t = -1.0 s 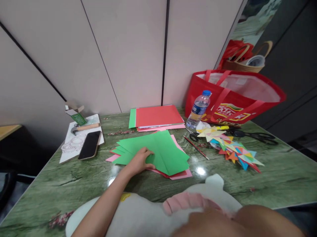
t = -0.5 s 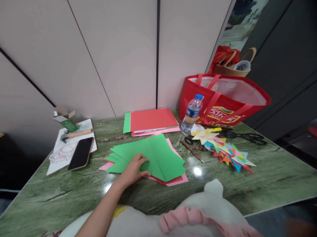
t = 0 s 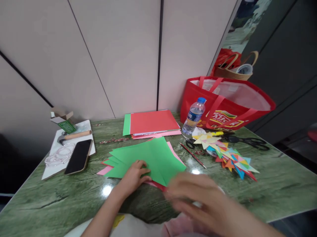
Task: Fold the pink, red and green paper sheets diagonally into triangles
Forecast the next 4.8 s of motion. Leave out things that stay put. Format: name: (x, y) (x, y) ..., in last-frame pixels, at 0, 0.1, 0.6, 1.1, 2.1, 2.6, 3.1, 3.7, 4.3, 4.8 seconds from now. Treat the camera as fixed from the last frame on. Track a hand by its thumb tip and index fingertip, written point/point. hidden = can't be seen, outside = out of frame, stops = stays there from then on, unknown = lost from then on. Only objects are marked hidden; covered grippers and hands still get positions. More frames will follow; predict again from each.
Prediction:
green paper sheet: (152, 158) (150, 155) (147, 158) (140, 153) (130, 129) (126, 133) (112, 127) (142, 123) (118, 127) (131, 129)
small black-handled scissors: (189, 143) (189, 143) (189, 143) (189, 143) (190, 136) (192, 131) (161, 143) (161, 145) (152, 152) (141, 163)
left hand: (151, 179)/(152, 175) (150, 178)/(152, 174) (128, 165)/(127, 160) (147, 161)/(144, 167) (128, 141)/(123, 137) (122, 142)/(117, 138) (112, 138)/(104, 132) (147, 135)/(138, 134) (121, 134)/(89, 135) (126, 137)/(115, 128)
right hand: (173, 215)/(160, 203) (157, 189)/(147, 172) (161, 187)/(147, 176) (158, 179)/(146, 167) (187, 140)/(184, 139) (192, 131)/(189, 122) (152, 137)/(159, 139) (149, 142)/(159, 133) (142, 153)/(143, 149) (134, 170)/(130, 167)

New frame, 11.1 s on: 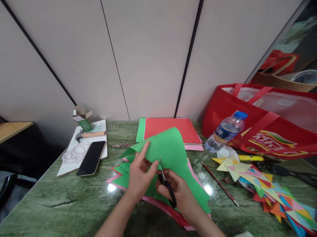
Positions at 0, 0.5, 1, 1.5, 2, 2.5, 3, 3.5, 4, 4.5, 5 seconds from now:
green paper sheet: (161, 149) (161, 148) (161, 148) (160, 149) (160, 147) (160, 148) (164, 148) (164, 148) (164, 148) (162, 148) (158, 143)
left hand: (158, 161)/(149, 141) (157, 160)/(148, 142) (157, 160)/(148, 142) (157, 160)/(147, 142) (157, 161)/(149, 143) (158, 161)/(149, 143) (162, 166)/(155, 146) (162, 165)/(154, 146) stops
right hand: (155, 189)/(156, 177) (154, 188)/(157, 178) (155, 186)/(157, 180) (155, 186)/(157, 180) (155, 186)/(157, 182) (154, 186)/(158, 182) (158, 187)/(164, 180) (157, 186)/(164, 183) (157, 184)/(163, 182) (156, 185)/(163, 183) (157, 182)/(165, 180)

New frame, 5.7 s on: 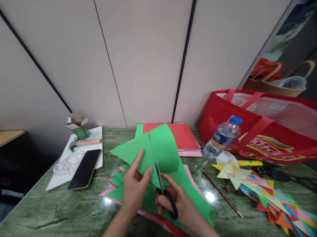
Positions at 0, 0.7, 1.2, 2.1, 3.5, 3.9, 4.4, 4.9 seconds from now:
green paper sheet: (152, 150) (150, 148) (157, 152) (158, 152) (159, 151) (160, 154) (155, 155) (159, 153)
left hand: (152, 166)/(141, 152) (153, 166)/(139, 152) (160, 171)/(146, 154) (163, 174)/(155, 159) (164, 177)/(157, 161) (153, 168)/(145, 158) (146, 165)/(133, 172) (149, 163)/(140, 166)
right hand: (157, 199)/(154, 177) (157, 202)/(153, 174) (155, 201)/(155, 186) (154, 198)/(158, 190) (154, 198)/(158, 191) (154, 197)/(155, 186) (153, 197)/(152, 187) (154, 196)/(152, 188)

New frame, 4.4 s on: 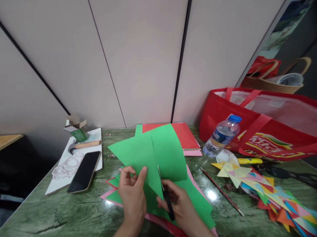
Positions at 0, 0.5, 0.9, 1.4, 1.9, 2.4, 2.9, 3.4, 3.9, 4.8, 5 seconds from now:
green paper sheet: (155, 155) (158, 154) (150, 150) (150, 151) (154, 155) (154, 155) (155, 155) (153, 155) (155, 156) stops
left hand: (145, 166)/(133, 173) (148, 164)/(140, 168) (151, 166)/(147, 161) (154, 170)/(149, 170) (153, 172)/(150, 179) (154, 173)/(148, 169) (153, 172)/(148, 168) (153, 172)/(150, 172) stops
right hand: (153, 199)/(152, 188) (155, 197)/(152, 189) (154, 199)/(153, 190) (153, 201)/(152, 193) (153, 203)/(154, 191) (153, 205)/(153, 189) (152, 208)/(154, 189) (153, 204)/(155, 191) (152, 207)/(154, 195) (152, 206)/(155, 199) (153, 205)/(155, 198)

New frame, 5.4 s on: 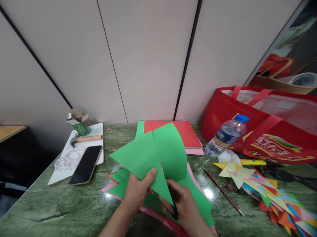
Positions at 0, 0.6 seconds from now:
left hand: (158, 169)/(150, 169) (160, 173)/(154, 175)
right hand: (155, 200)/(155, 194) (155, 200)/(157, 186)

